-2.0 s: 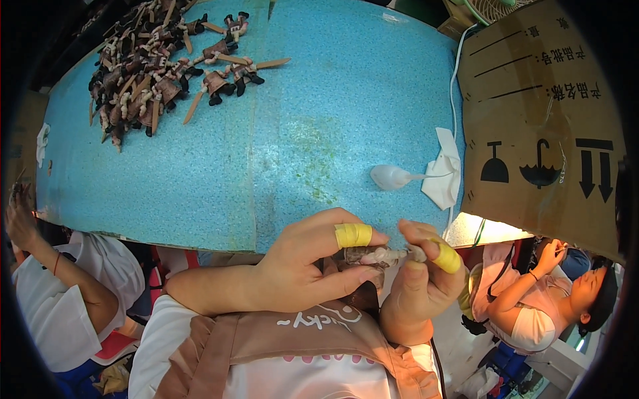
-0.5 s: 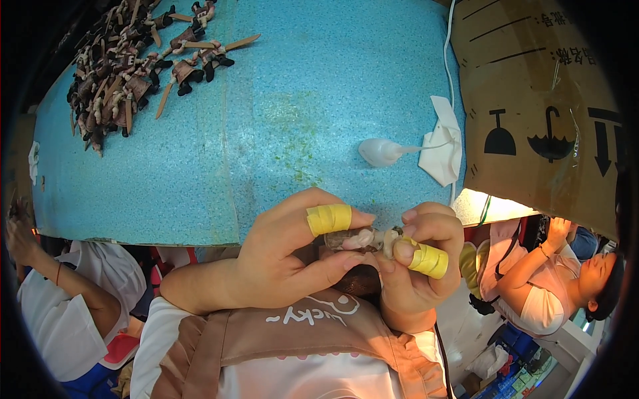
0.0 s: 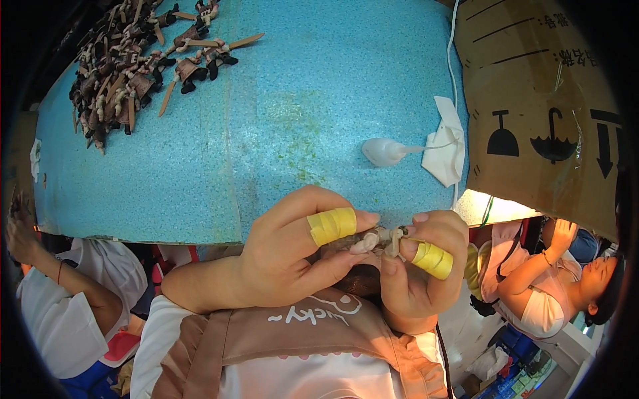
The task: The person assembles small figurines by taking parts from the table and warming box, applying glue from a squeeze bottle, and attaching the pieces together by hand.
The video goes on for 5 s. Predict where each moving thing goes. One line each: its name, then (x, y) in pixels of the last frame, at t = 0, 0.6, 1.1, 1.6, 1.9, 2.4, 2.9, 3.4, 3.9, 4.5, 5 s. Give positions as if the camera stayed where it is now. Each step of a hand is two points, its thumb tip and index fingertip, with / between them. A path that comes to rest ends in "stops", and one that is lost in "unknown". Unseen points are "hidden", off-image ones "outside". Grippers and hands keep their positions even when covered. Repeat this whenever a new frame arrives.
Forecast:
brown figurine with sword: (361, 242) (364, 246) (358, 244) (322, 193) (287, 155) (197, 200) (162, 242) (152, 243) (121, 249) (132, 258) (138, 267)
left hand: (352, 253)/(369, 219) (352, 256)/(373, 222) (352, 253)/(371, 219) (327, 218)/(331, 174) (300, 182)/(288, 123) (204, 228)/(189, 158) (174, 275)/(153, 202) (161, 272)/(141, 206) (129, 275)/(110, 215) (141, 281)/(116, 226) (149, 290)/(121, 234)
right hand: (376, 253)/(402, 245) (394, 254)/(409, 230) (401, 238)/(408, 225) (467, 232)/(475, 224) (459, 265)/(466, 243) (352, 266)/(352, 250) (337, 253)/(338, 237) (312, 215)/(313, 198) (286, 189)/(284, 174) (303, 171)/(301, 158) (299, 168)/(294, 157)

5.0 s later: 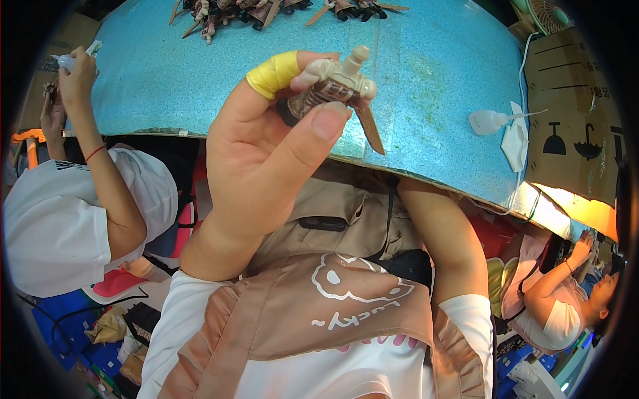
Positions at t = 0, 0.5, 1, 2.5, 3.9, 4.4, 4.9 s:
brown figurine with sword: (329, 90) (329, 122) (415, 174) (447, 118) (467, 160) (469, 154) (463, 165)
small beige collar piece: hidden hidden hidden hidden (488, 164) (470, 162) (466, 173)
left hand: (331, 120)/(325, 51) (314, 153)/(323, 76) (405, 208)/(410, 125) (446, 131)/(445, 99) (458, 168)/(473, 142) (454, 168)/(469, 136) (456, 176)/(472, 145)
right hand: (374, 141)/(370, 131) (347, 154)/(348, 149) (345, 178)/(345, 164) (570, 196)/(573, 193) (474, 174)/(496, 163) (458, 174)/(484, 167) (465, 184)/(480, 164)

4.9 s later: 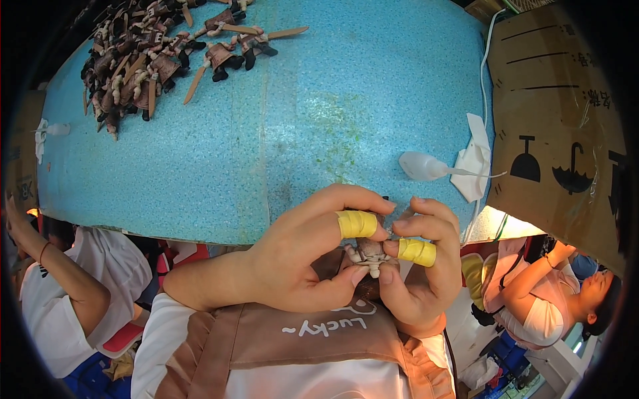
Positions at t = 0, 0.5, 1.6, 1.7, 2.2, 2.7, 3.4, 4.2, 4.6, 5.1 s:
brown figurine with sword: (369, 253) (368, 259) (380, 222) (378, 228) (377, 239) (382, 241) (388, 258) (388, 255) (386, 255) (387, 262)
small beige collar piece: (372, 263) (370, 269) (389, 205) (385, 211) (380, 217) (387, 219) (394, 234) (393, 231) (391, 231) (395, 239)
left hand: (359, 268)/(379, 231) (353, 272)/(376, 240) (353, 252)/(364, 188) (350, 261)/(359, 183) (357, 298)/(372, 205) (364, 304)/(385, 203) (362, 321)/(389, 216) (368, 323)/(400, 210) (364, 325)/(398, 213) (363, 320)/(391, 214)
right hand: (377, 268)/(395, 246) (377, 271)/(389, 250) (359, 264)/(399, 201) (359, 276)/(394, 204) (364, 287)/(395, 204) (371, 303)/(397, 210) (382, 316)/(403, 214) (380, 310)/(389, 198) (378, 315)/(400, 215) (383, 314)/(401, 220)

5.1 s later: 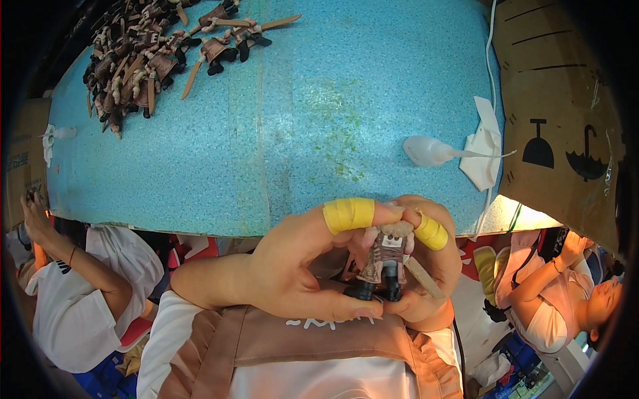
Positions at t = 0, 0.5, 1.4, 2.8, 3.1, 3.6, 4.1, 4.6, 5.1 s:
brown figurine with sword: (387, 254) (387, 238) (357, 250) hidden hidden hidden hidden hidden hidden
small beige collar piece: (396, 229) (386, 233) (352, 249) hidden hidden hidden hidden hidden hidden
white glue squeeze bottle: (427, 151) (427, 151) (427, 151) (446, 159) (466, 178) (483, 286) (456, 335) (449, 332) (446, 328)
brown figurine with sword: (214, 50) (214, 50) (214, 50) hidden (207, 101) (387, 168) (397, 217) (405, 221) (403, 218)
left hand: (362, 316)/(390, 202) (366, 272)/(374, 173) (356, 268)/(383, 185) (218, 46)/(192, 38) (227, 107)/(203, 82) (330, 166)/(358, 134) (382, 241)/(399, 186) (385, 243)/(408, 202) (384, 242)/(405, 199)
right hand: (383, 310)/(403, 209) (379, 261)/(401, 207) (363, 260)/(371, 235) (424, 163)/(443, 138) (441, 183)/(470, 152) (468, 301)/(488, 239) (446, 359)/(473, 334) (442, 358)/(462, 340) (441, 355)/(455, 339)

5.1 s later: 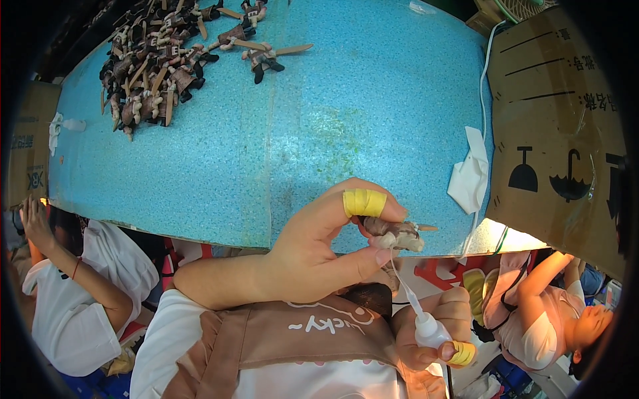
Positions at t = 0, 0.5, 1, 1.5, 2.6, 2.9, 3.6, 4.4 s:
white glue squeeze bottle: (431, 333) (435, 329) (440, 338) (439, 331) (435, 330) (440, 326) (404, 171) (424, 179)
brown figurine with sword: (393, 234) (394, 236) (388, 229) (393, 240) (387, 234) (390, 233) (335, 199) (359, 228)
left hand: (376, 256)/(396, 218) (375, 254)/(392, 218) (371, 250)/(389, 211) (371, 258)/(388, 219) (374, 257)/(386, 218) (377, 259)/(390, 216) (334, 218)/(334, 166) (353, 245)/(355, 199)
right hand: (428, 360)/(440, 345) (436, 356)/(442, 337) (440, 359)/(447, 348) (437, 355)/(440, 341) (439, 355)/(437, 340) (446, 354)/(449, 334) (408, 181)/(428, 165) (524, 174)/(529, 167)

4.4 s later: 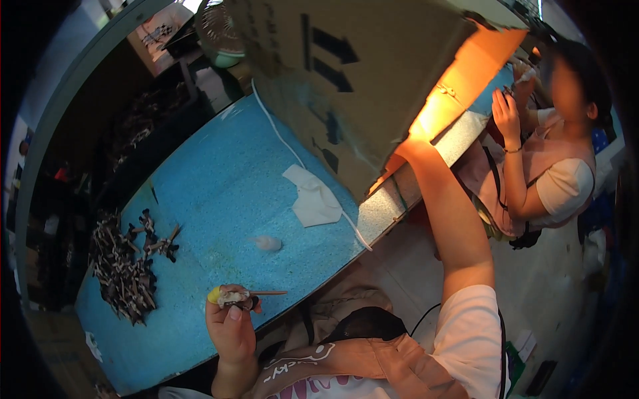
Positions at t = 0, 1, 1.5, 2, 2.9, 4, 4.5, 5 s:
brown figurine with sword: (236, 299) (264, 302) (258, 295) (264, 294) (266, 307) (264, 305) (267, 287) (269, 298)
small beige collar piece: hidden (264, 285) (268, 279) (271, 289) (271, 311) (268, 309) (269, 280) (269, 286)
left hand: (234, 309)/(227, 286) (269, 314)/(262, 293) (267, 304)/(254, 284) (269, 304)/(256, 282) (266, 317)/(255, 294) (261, 315)/(253, 292) (269, 304)/(265, 275) (278, 316)/(262, 276)
right hand: (378, 126)/(378, 115) (270, 294)/(265, 281) (271, 290)/(269, 277) (275, 302)/(270, 291) (282, 306)/(272, 297) (278, 303)/(269, 293) (277, 297)/(268, 278) (275, 293)/(269, 281)

